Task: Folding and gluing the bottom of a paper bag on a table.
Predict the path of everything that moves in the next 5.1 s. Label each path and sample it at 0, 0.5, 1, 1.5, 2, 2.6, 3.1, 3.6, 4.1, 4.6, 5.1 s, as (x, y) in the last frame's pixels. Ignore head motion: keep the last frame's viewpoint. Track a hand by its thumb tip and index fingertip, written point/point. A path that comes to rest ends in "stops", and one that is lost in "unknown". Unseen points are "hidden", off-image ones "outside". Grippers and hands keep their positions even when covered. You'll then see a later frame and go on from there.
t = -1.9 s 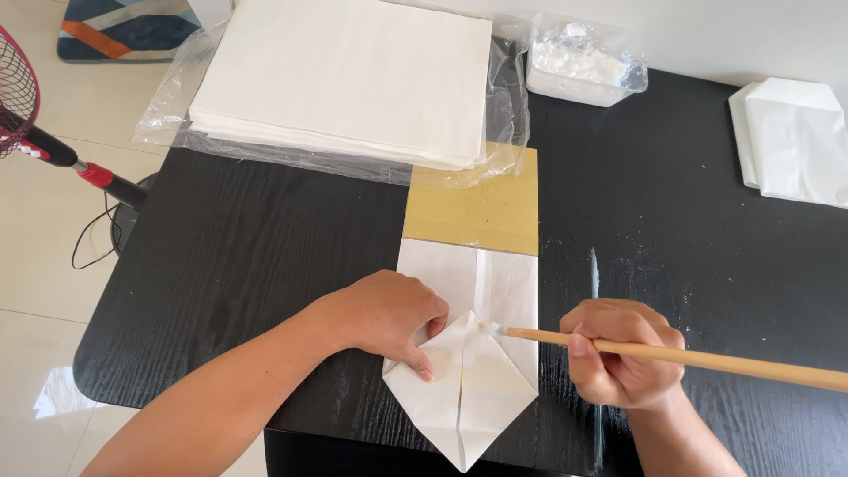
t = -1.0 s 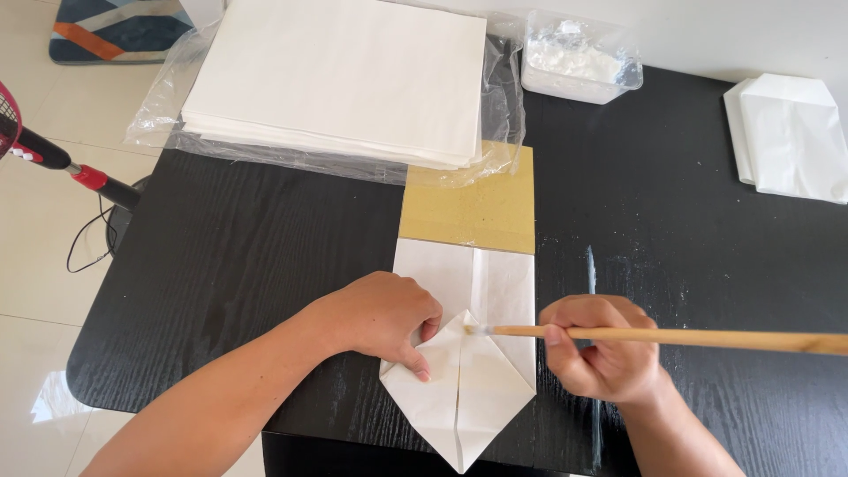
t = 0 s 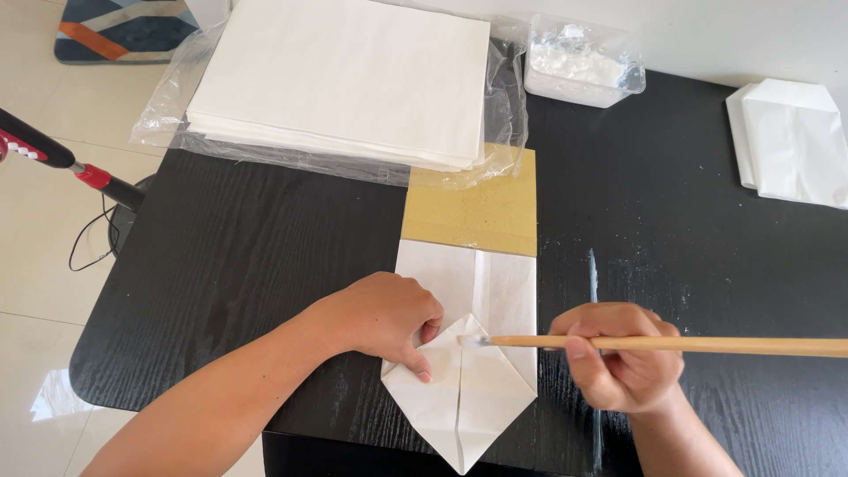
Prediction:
wooden-handled glue brush: (662, 343) (663, 343) (636, 347) (668, 349) (620, 349) (667, 325) (803, 139) (671, 109) (660, 111) (657, 123) (657, 123)
left hand: (425, 381)/(414, 345) (424, 381)/(414, 345) (424, 382)/(413, 346) (425, 381)/(413, 344) (423, 382)/(413, 346) (423, 382)/(414, 345) (422, 384)/(412, 345) (423, 384)/(412, 346) (422, 384)/(413, 346) (421, 382)/(415, 345) (425, 381)/(441, 339)
right hand: (571, 336)/(577, 337) (552, 334)/(562, 335) (531, 343)/(540, 334) (562, 340)/(570, 341) (522, 347)/(531, 339) (562, 334)/(571, 335) (718, 110)/(727, 123) (646, 91)/(650, 101) (625, 108)/(668, 101) (514, 369)/(521, 304) (475, 389)/(476, 344)

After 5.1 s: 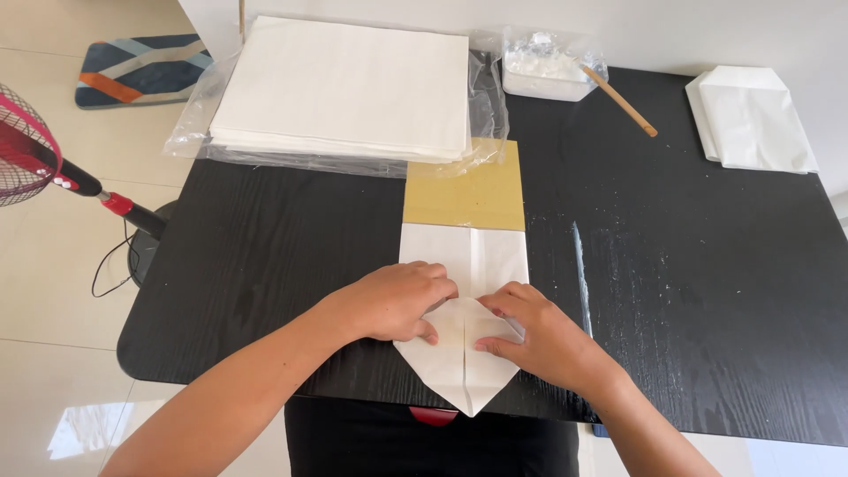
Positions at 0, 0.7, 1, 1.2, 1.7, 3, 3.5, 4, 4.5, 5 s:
wooden-handled glue brush: (616, 98) (616, 98) (616, 98) (616, 98) (616, 98) (659, 160) (644, 299) (601, 326) (606, 347) (618, 351)
left hand: (433, 343)/(445, 308) (433, 364)/(463, 337) (450, 414)/(459, 342) (456, 377)/(458, 343) (464, 357)/(456, 321) (446, 406)/(437, 415) (443, 403)/(433, 392) (471, 417)/(445, 338) (472, 422)/(460, 338) (476, 413)/(461, 337)
right hand: (479, 345)/(477, 308) (501, 364)/(464, 346) (472, 433)/(461, 348) (470, 405)/(464, 347) (484, 331)/(494, 303) (675, 149)/(669, 159) (672, 298)/(652, 299) (627, 308)/(607, 330) (616, 333)/(603, 344) (626, 340)/(613, 349)

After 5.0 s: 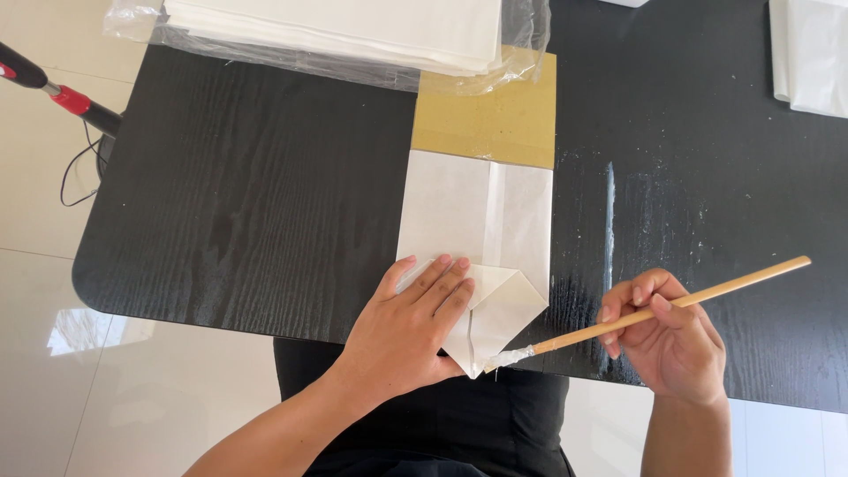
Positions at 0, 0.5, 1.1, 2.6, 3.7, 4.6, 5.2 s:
wooden-handled glue brush: (648, 313) (643, 313) (663, 311) (664, 298) (664, 297) (698, 298) (706, 297)
right hand: (656, 300)/(640, 309) (649, 299)/(633, 307) (662, 298)/(647, 305) (654, 287)/(640, 293) (654, 286)/(642, 292) (671, 293)/(659, 299) (676, 293)/(664, 300)

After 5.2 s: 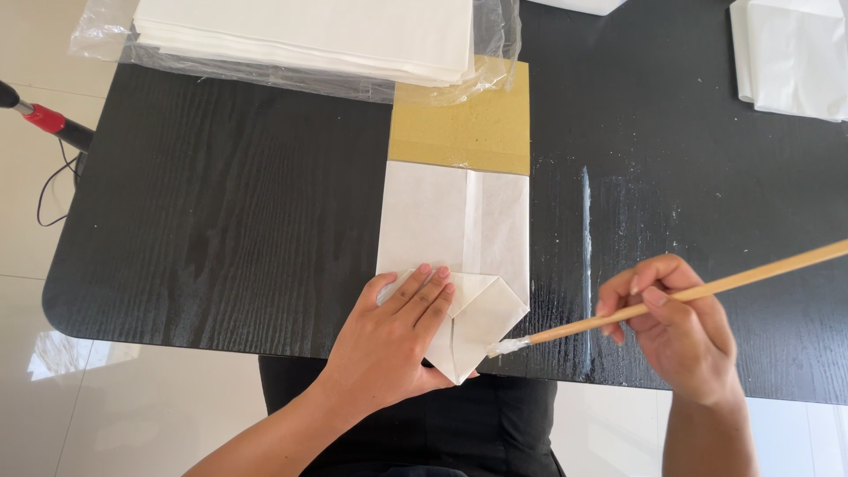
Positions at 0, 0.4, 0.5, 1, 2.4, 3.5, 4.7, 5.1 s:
wooden-handled glue brush: (673, 298) (632, 292) (643, 297) (645, 296) (616, 295) (607, 295) (614, 294) (594, 288)
left hand: (473, 373)/(450, 286) (467, 371)/(451, 285) (469, 370)/(450, 285) (472, 375)/(449, 286) (441, 366)/(426, 286) stops
right hand: (649, 293)/(637, 301) (607, 287)/(593, 296) (615, 289)/(602, 297) (620, 291)/(606, 300) (598, 287)/(584, 292) (593, 287)/(580, 291) (595, 286)/(584, 292) (583, 278)/(572, 284)

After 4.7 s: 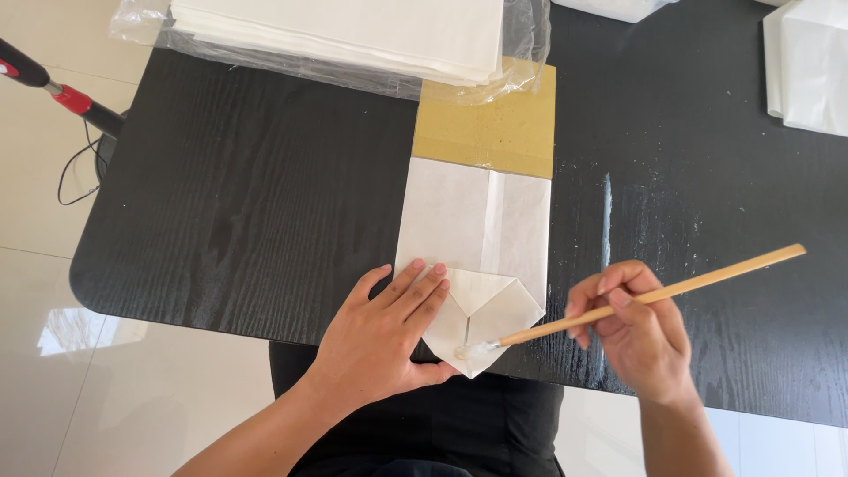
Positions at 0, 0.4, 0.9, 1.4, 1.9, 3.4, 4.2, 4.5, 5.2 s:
wooden-handled glue brush: (633, 302) (613, 295) (601, 289) (614, 289) (631, 298) (675, 345) (681, 358) (631, 323) (619, 317)
left hand: (456, 366)/(445, 283) (456, 368)/(445, 283) (456, 370)/(444, 284) (456, 368)/(444, 285) (457, 367)/(444, 284) (472, 378)/(455, 287) (467, 379)/(455, 287) (463, 374)/(456, 288) (461, 374)/(456, 288)
right hand: (614, 293)/(603, 298) (602, 284)/(590, 290) (593, 278)/(581, 283) (605, 281)/(591, 283) (621, 287)/(609, 289) (660, 335)/(649, 335) (665, 348)/(652, 351) (617, 313)/(607, 316) (608, 306)/(598, 309)

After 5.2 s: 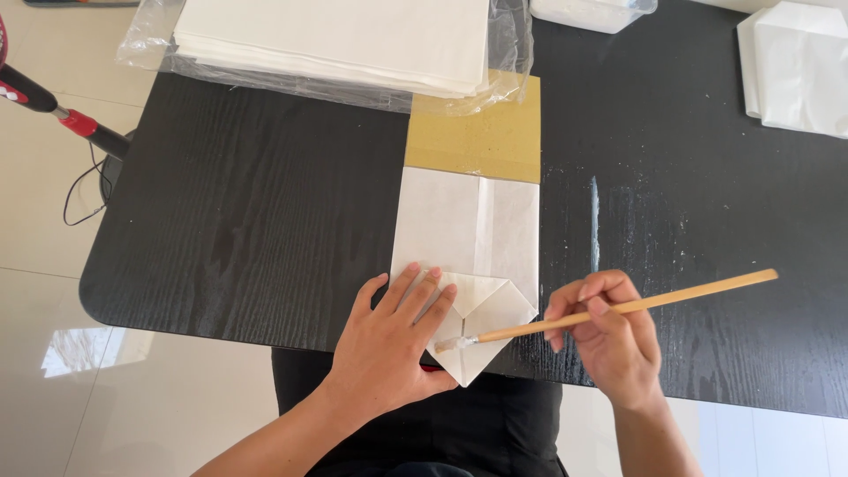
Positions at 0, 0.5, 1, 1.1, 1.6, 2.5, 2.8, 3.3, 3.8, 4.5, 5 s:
wooden-handled glue brush: (607, 311) (658, 328) (663, 332) (684, 335) (652, 319) (637, 322) (647, 327) (730, 287) (731, 13) (667, 31) (666, 31)
left hand: (458, 374)/(451, 289) (462, 373)/(450, 290) (459, 373)/(450, 290) (462, 374)/(451, 291) (457, 380)/(452, 289) (460, 380)/(452, 288) (460, 380)/(452, 289) (463, 363)/(450, 288) (472, 338)/(461, 270) (457, 308)/(468, 305) (461, 318)/(466, 320)
right hand: (596, 302)/(587, 305) (642, 318)/(630, 323) (644, 321)/(635, 324) (660, 323)/(649, 326) (627, 313)/(618, 313) (611, 315)/(600, 318) (626, 320)/(615, 322) (762, 273)/(727, 266) outside outside (624, 67)/(686, 36)

